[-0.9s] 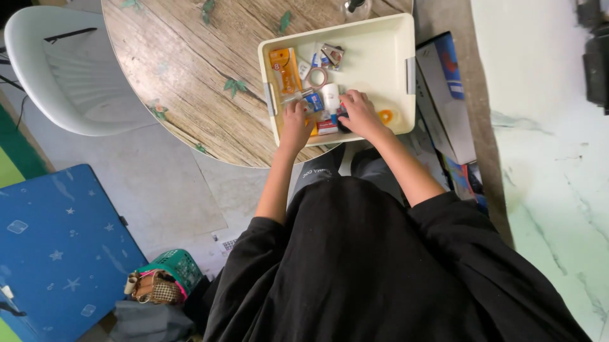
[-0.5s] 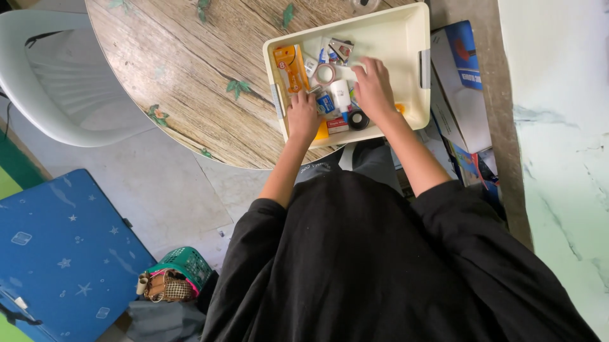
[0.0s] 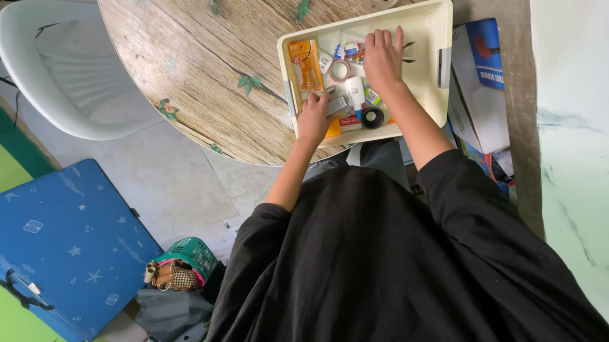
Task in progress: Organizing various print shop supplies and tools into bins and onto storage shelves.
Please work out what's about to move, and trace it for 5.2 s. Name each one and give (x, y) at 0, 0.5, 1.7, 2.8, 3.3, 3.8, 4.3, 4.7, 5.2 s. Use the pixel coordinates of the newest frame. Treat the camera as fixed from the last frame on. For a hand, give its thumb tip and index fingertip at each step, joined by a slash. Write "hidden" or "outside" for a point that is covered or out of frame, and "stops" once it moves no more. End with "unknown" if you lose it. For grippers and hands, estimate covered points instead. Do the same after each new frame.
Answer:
metal staple remover: (404, 52) (420, 37) stops
white glue bottle with blue cap: (355, 93) (355, 93) (373, 56) (375, 47) stops
clear plastic staple case: (325, 92) (312, 87) (323, 87) (315, 90) (313, 90) (316, 91) (316, 92) (314, 88) (311, 89)
blue and white staple box: (336, 105) (336, 105) (309, 94) (301, 95) (301, 96) (303, 96) (302, 96) stops
small white and blue box: (351, 50) (340, 61) hidden hidden hidden hidden hidden hidden hidden
small red and black pack: hidden hidden (397, 76) (397, 76) (397, 76) (397, 76) (373, 91) (355, 102) (347, 95)
small clear case with pink label: hidden hidden (351, 97) (342, 97) (341, 97) (345, 110) stops
small green-labelled pack: (372, 96) (372, 96) hidden (344, 112) (344, 114) hidden hidden hidden hidden
left hand: (332, 118)/(327, 99) (316, 92)/(318, 88) (301, 79)/(304, 70) (295, 81)/(301, 73) (294, 82)/(300, 74) (296, 81)/(303, 73) (295, 82)/(301, 74) (294, 78)/(301, 71) (291, 79)/(298, 71)
right hand: (368, 56)/(369, 38) (343, 69)/(351, 54) (362, 88)/(354, 79) (347, 111)/(342, 101) (345, 102)/(343, 91) (350, 112)/(347, 103) (385, 77)/(381, 71) (357, 111)/(351, 100) (346, 95)/(343, 85)

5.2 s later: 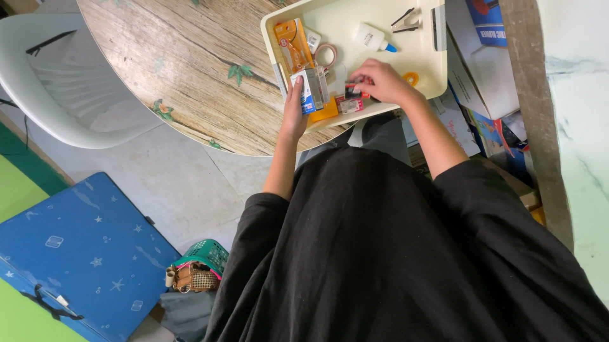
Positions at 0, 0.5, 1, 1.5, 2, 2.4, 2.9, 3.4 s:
small red and black pack: (356, 90) (352, 72) (349, 73) hidden hidden hidden hidden hidden
small clear case with pink label: (351, 105) (343, 103) (344, 79) (342, 78) (340, 105) (344, 107) (339, 106) (346, 96)
right hand: (355, 90)/(351, 80) (349, 111)/(348, 98) (345, 89)/(349, 76) (346, 92)/(343, 68) (347, 115)/(343, 99) (343, 117)/(341, 98) (339, 115)/(342, 98) (343, 107)/(344, 88)

